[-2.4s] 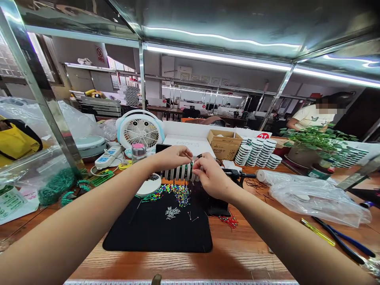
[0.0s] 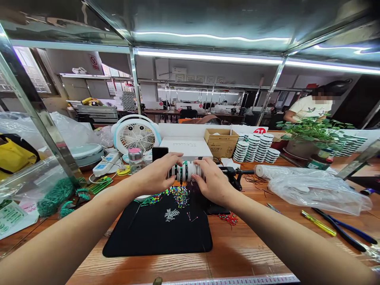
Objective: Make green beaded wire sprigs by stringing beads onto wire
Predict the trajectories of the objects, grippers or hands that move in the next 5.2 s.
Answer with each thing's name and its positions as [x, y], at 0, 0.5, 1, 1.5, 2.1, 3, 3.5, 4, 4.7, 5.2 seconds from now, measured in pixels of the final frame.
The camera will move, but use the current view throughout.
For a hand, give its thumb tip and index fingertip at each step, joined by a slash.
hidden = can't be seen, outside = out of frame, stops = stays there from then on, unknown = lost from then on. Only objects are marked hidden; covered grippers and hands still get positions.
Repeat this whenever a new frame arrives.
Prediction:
row of white winding spools: [185, 171] [184, 171] [180, 170] [179, 170] [184, 171] [184, 174] [183, 173] [177, 174] [170, 171] [170, 172]
left hand: [173, 176]/[184, 167] [174, 170]/[180, 172] [179, 150]/[180, 151] [168, 190]/[183, 190] [177, 166]/[180, 167] [177, 168]/[182, 167] [176, 168]/[181, 166] [175, 170]/[184, 165] [175, 179]/[178, 153] [174, 178]/[179, 152]
right hand: [196, 174]/[193, 163] [196, 177]/[193, 164] [197, 181]/[192, 161] [199, 177]/[191, 167] [193, 169]/[190, 168] [164, 198]/[162, 197] [156, 214]/[156, 213] [181, 163]/[179, 164] [178, 165]/[177, 167] [177, 164]/[176, 165]

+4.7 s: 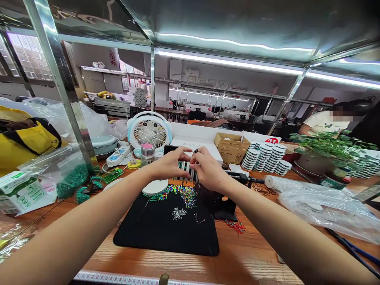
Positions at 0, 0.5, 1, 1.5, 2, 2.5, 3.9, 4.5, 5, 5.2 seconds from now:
row of white winding spools: [186, 169] [186, 171] [186, 171] [193, 171] [196, 170] [193, 169] [200, 175] stops
left hand: [190, 178]/[195, 153] [190, 177]/[195, 152] [191, 177]/[195, 152] [189, 176]/[196, 164] [197, 149]/[199, 149] [188, 187]/[199, 187] [195, 166]/[199, 167] [195, 165]/[203, 166] stops
right hand: [194, 165]/[192, 166] [193, 164]/[191, 164] [196, 168]/[187, 167] [207, 167]/[203, 165] [203, 182]/[205, 161] [202, 174]/[203, 162] [174, 194]/[172, 193] [203, 161]/[202, 163] [199, 162]/[199, 166] [198, 165]/[198, 168]

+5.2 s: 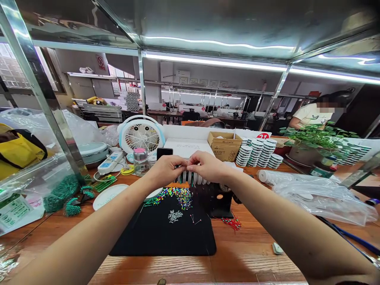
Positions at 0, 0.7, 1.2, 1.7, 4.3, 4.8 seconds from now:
row of white winding spools: [190, 177] [190, 176] [180, 174] [178, 174] [185, 165] [185, 165]
left hand: [187, 167]/[194, 168] [187, 167]/[192, 168] [180, 159]/[186, 156] [182, 157]/[186, 157] unknown
right hand: [189, 167]/[189, 169] [190, 166]/[191, 169] [188, 167]/[188, 169] [192, 169]/[185, 167] [267, 268]/[257, 262] unknown

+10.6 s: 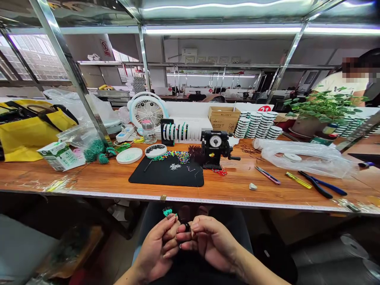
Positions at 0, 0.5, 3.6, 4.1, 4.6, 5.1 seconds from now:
bunch of green beaded wire sprigs: [168, 212] [166, 212] [103, 149] [166, 203] [152, 205] [167, 205]
left hand: [175, 217]/[172, 223] [173, 217]/[170, 225] [117, 149]/[123, 153] [179, 199]/[178, 206] [152, 203]/[156, 193] [177, 202]/[178, 205]

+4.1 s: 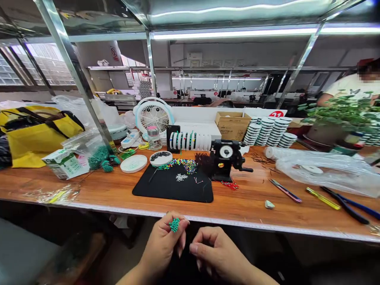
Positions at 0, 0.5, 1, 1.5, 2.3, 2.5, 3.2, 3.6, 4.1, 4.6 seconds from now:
bunch of green beaded wire sprigs: [175, 225] [159, 224] [175, 227] [164, 174] [183, 212] [182, 225] [179, 226] [179, 226] [180, 228] [176, 230]
thin wire with a few green beads: hidden hidden [243, 207] [225, 212] [193, 221] [194, 229] [194, 233] [194, 233] [193, 233] [196, 247]
left hand: [189, 221]/[188, 228] [159, 221]/[163, 210] [186, 224]/[187, 226] [166, 177]/[168, 176] [189, 206]/[188, 214] [193, 227]/[194, 241] [191, 230]/[194, 224] [191, 231]/[194, 224] [193, 235]/[193, 225] [191, 230]/[191, 238]
right hand: [191, 246]/[196, 254] [231, 273]/[231, 277] [240, 202]/[235, 191] [202, 245]/[205, 252] [205, 226]/[206, 235] [201, 230]/[201, 241] [203, 240]/[204, 251] [203, 241]/[204, 252] [199, 235]/[197, 247] [198, 235]/[199, 245]

